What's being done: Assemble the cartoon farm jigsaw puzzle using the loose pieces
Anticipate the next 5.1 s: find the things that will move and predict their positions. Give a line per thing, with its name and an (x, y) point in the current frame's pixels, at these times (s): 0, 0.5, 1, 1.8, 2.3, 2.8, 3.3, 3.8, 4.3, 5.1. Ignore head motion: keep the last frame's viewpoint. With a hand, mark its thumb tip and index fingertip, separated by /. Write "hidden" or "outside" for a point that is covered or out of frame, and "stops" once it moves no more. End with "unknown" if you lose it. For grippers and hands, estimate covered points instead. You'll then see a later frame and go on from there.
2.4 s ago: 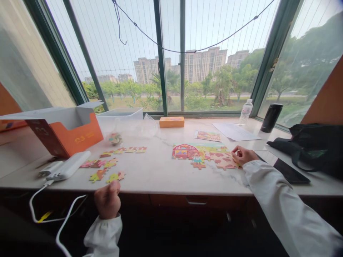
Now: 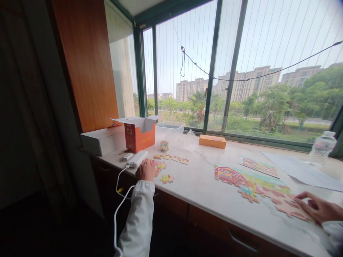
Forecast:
pink and brown jigsaw piece: (154, 164) hidden hidden (175, 168) (175, 168) (175, 168) (175, 168) (175, 168) (178, 169) (219, 193)
left hand: (151, 162)/(152, 163) (153, 163)/(154, 164) (152, 163)/(152, 164) (166, 169)/(169, 166) (161, 170)/(159, 170) (168, 164)/(167, 163) (166, 165)/(166, 160) (155, 163)/(156, 161) (175, 168)/(178, 165) (219, 195)/(221, 193)

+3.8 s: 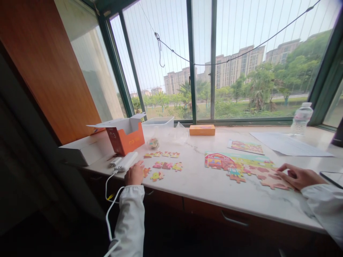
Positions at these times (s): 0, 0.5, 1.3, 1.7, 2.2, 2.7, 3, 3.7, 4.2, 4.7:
pink and brown jigsaw piece: (167, 166) (168, 166) (208, 181) (213, 183) stops
yellow-green jigsaw piece: (177, 167) (177, 167) (177, 167) (177, 167) (177, 167) (177, 167) (177, 167) (183, 165) (212, 170) (211, 173)
left hand: (143, 165)/(144, 162) (164, 166)/(168, 161) (208, 184)/(209, 181) (211, 185)/(214, 182) (209, 184)/(212, 180) (196, 173)/(199, 173) (170, 164)/(173, 161) (178, 162)/(179, 159) (211, 167)/(207, 162) (210, 172)/(206, 167)
right hand: (277, 172)/(281, 173) (277, 172)/(280, 173) (277, 171)/(279, 171) (275, 169)/(281, 172) (277, 169)/(282, 170) (254, 163)/(256, 164) (204, 169)/(205, 169) (182, 167)/(184, 160) (210, 166)/(214, 165) (209, 170)/(214, 169)

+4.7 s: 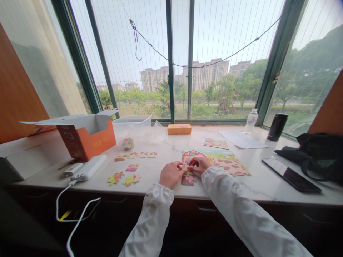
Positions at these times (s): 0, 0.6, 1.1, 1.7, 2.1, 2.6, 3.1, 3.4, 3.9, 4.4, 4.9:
left hand: (187, 170)/(184, 166) (189, 174)/(187, 168) (189, 172)/(187, 167) (189, 174)/(188, 169) (191, 174)/(188, 168) (189, 174)/(185, 165) (190, 178)/(186, 165) (190, 179)/(187, 169) (191, 180)/(186, 172) (191, 180)/(186, 167) (180, 167)/(181, 168)
right hand: (186, 168)/(191, 167) (187, 167)/(190, 166) (189, 165)/(189, 164) (194, 162)/(194, 161) (191, 168)/(191, 166) (188, 169)/(189, 167) (188, 170)/(188, 168) (187, 170)/(187, 169) (188, 171)/(187, 169) (188, 171)/(187, 170) (211, 171)/(213, 173)

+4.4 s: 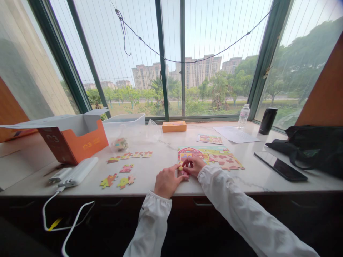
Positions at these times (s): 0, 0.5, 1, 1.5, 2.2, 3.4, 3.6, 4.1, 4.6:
left hand: (187, 178)/(181, 165) (176, 165)/(176, 166) (175, 167)/(175, 172) (175, 167)/(175, 172) (175, 167)/(175, 173) (177, 172)/(177, 174) stops
right hand: (184, 168)/(183, 167) (206, 167)/(209, 169) (215, 167)/(217, 169) stops

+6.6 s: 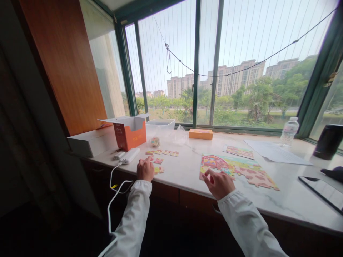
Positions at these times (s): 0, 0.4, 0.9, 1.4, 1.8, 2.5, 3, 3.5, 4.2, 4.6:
pink jigsaw piece with a green edge: (158, 161) (158, 161) (157, 161) (159, 158) (184, 159) (214, 177) (213, 176) (213, 177) stops
left hand: (150, 163)/(153, 157) (151, 164)/(154, 159) (151, 164)/(154, 159) (150, 163)/(154, 156) (151, 163)/(154, 156) (205, 175)/(211, 174) stops
right hand: (203, 174)/(206, 179) (163, 167)/(166, 166) (159, 164)/(163, 161) (161, 159)/(161, 155) (188, 159)/(185, 154) (219, 175)/(218, 172) (218, 176)/(215, 175) (218, 178)/(215, 176) (222, 177)/(223, 175) (222, 178)/(224, 175)

